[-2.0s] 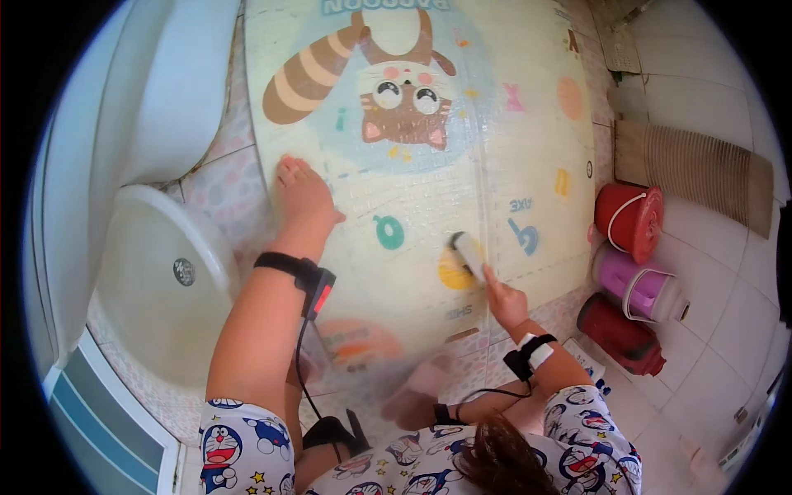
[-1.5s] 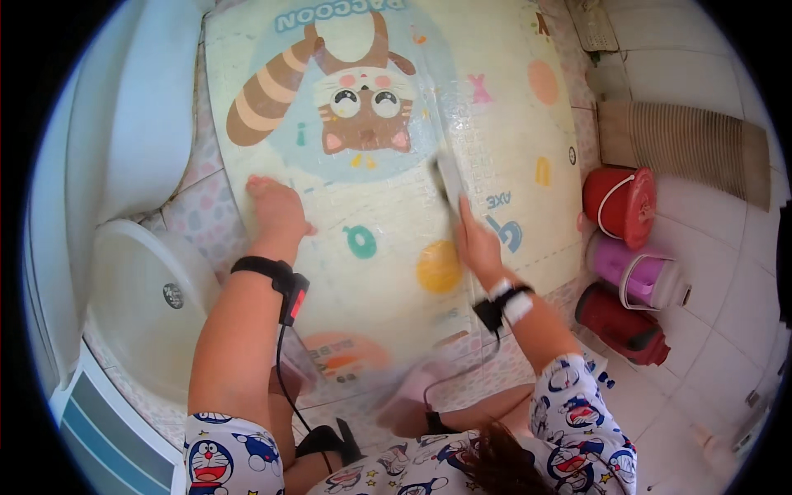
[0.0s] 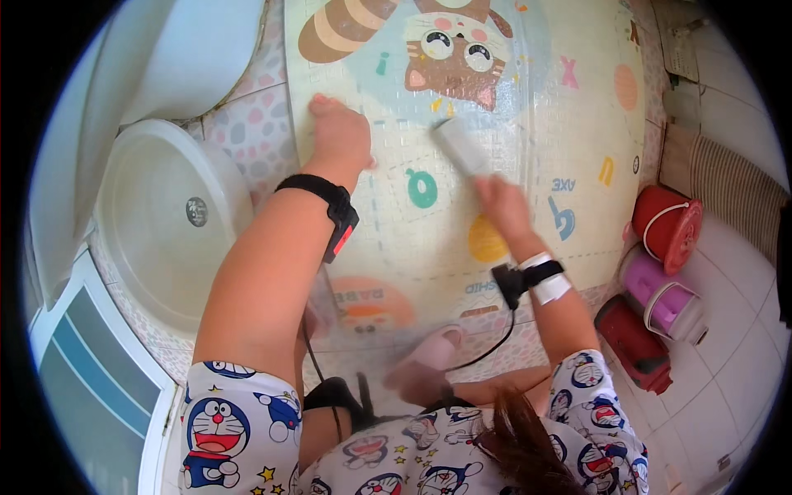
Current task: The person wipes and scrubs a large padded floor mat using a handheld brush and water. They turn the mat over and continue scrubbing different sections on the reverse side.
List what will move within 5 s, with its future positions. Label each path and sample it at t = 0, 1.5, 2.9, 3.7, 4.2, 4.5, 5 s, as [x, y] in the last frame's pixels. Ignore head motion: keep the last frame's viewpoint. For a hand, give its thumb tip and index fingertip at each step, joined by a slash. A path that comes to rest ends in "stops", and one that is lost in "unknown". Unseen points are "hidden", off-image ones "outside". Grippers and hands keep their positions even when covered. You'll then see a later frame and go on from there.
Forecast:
white scrub brush with dark bristles: [464, 151] [364, 314] [504, 299] [405, 344] [421, 321] [513, 292] [481, 306]
left hand: [360, 159]/[340, 114] [370, 164]/[341, 112] [361, 160]/[335, 119] [358, 160]/[328, 127] [358, 155]/[334, 118] [353, 153]/[326, 115] [354, 152]/[325, 116]
right hand: [473, 193]/[488, 204] [385, 315]/[395, 299] [517, 311]/[533, 305] [433, 349]/[445, 343] [437, 335]/[448, 327] [505, 310]/[517, 316] [481, 324]/[492, 325]

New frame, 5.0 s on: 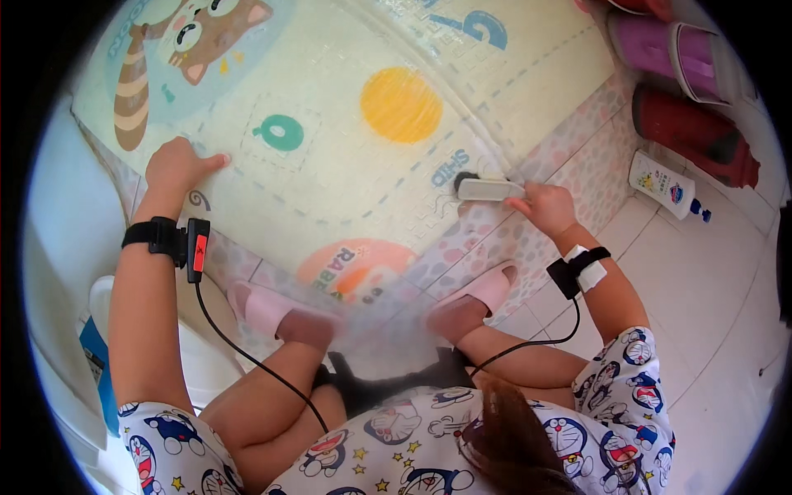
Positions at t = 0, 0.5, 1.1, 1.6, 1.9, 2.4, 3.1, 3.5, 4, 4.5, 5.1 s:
white scrub brush with dark bristles: [489, 189] [505, 121] [578, 74] [483, 138] [368, 16] [469, 22] [445, 22] [467, 86] [220, 150] [189, 69] outside
left hand: [224, 162]/[186, 162] [227, 166]/[189, 168] [231, 163]/[194, 162] [233, 168]/[196, 163] [234, 164]/[200, 158] [236, 168]/[197, 161] [230, 173]/[202, 168] [229, 149]/[199, 139] [179, 159]/[201, 150] [163, 171]/[192, 160] [138, 174]/[175, 162]
right hand: [501, 209]/[518, 202] [523, 144]/[538, 160] [551, 93]/[555, 112] [500, 163]/[515, 172] [395, 38]/[421, 53] [468, 55]/[476, 62] [452, 55]/[461, 41] [476, 124]/[485, 96] [264, 153]/[251, 119] [222, 76]/[223, 51] [320, 9]/outside

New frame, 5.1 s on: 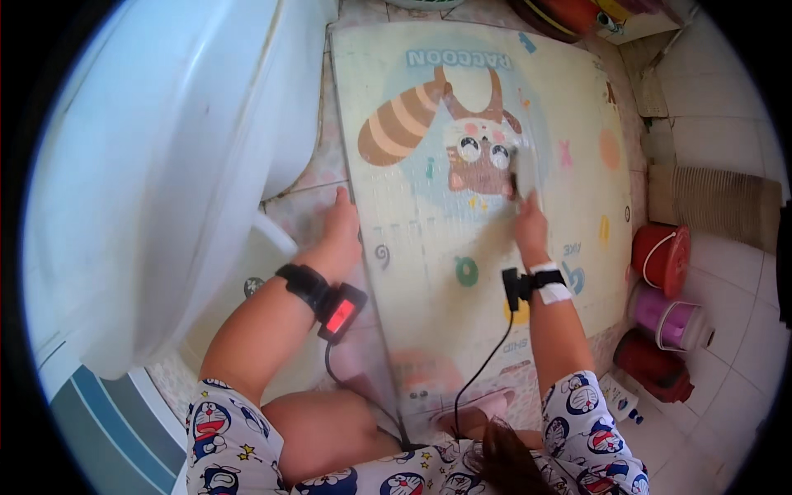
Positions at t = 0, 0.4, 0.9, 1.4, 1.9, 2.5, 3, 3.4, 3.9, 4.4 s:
white scrub brush with dark bristles: [525, 172] [457, 321] [384, 267] [386, 276] [405, 376] [531, 328] [537, 192] [570, 262] [601, 227] [601, 175]
left hand: [341, 185]/[351, 201] [346, 183]/[352, 196] [361, 181]/[360, 193] [365, 179]/[362, 194] [352, 182]/[356, 195] [367, 186]/[375, 198] [360, 193]/[356, 200] [436, 222]/[417, 174] [455, 228]/[413, 164] [460, 238]/[420, 173]
right hand: [510, 208]/[521, 191] [486, 330]/[480, 307] [417, 295]/[415, 266] [423, 306]/[412, 277] [437, 375]/[420, 358] [533, 345]/[541, 328] [540, 222]/[547, 211] [561, 287]/[569, 280] [586, 247]/[592, 243] [591, 193]/[597, 188]

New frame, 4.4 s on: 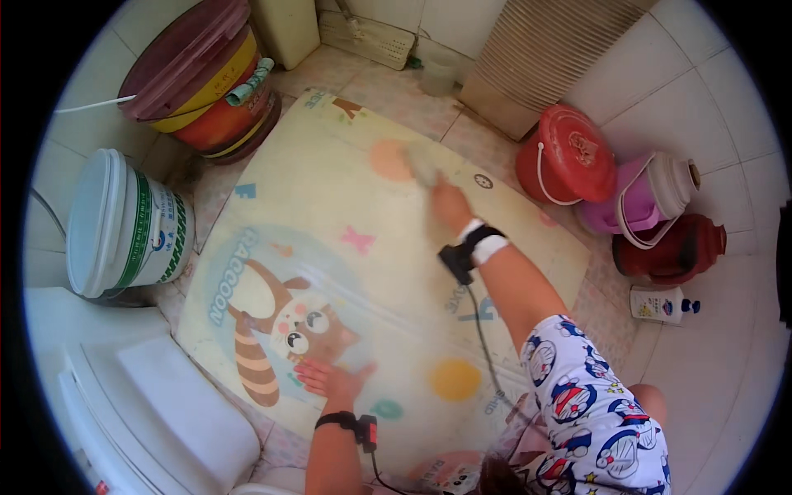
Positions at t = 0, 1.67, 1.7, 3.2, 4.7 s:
white scrub brush with dark bristles: [423, 167] [524, 250] [490, 249] [549, 277] [335, 346]
left hand: [371, 368]/[300, 362] [355, 369]/[292, 362] [348, 370]/[285, 363] [354, 370]/[287, 364] [373, 365]/[342, 366]
right hand: [432, 197]/[435, 181] [530, 282]/[533, 271] [508, 286]/[510, 273] [551, 295]/[556, 286] [409, 329]/[402, 300]

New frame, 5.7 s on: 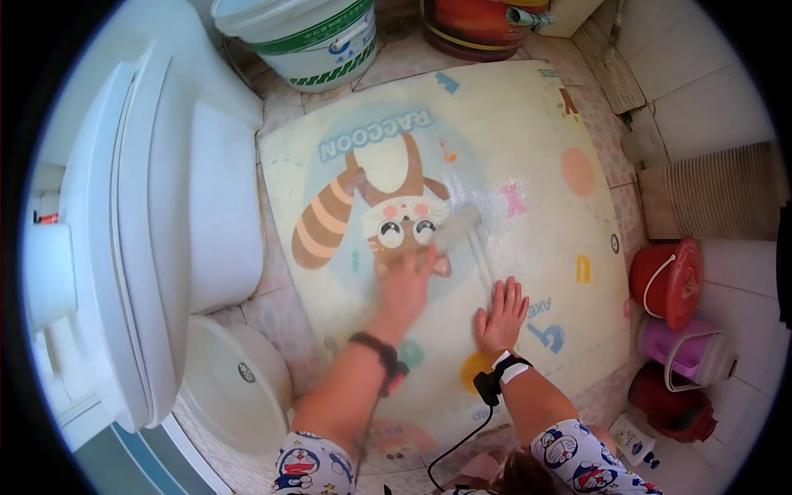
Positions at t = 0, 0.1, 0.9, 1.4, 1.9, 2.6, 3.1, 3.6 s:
white scrub brush with dark bristles: [450, 231] [442, 177] [422, 193] [422, 127] [284, 148] [368, 197] [353, 269] [402, 268]
left hand: [420, 277]/[429, 249] [407, 224]/[418, 192] [391, 240]/[400, 199] [401, 167]/[403, 136] [303, 176]/[291, 154] [340, 237]/[342, 207] [337, 307]/[333, 281] [384, 314]/[385, 284]

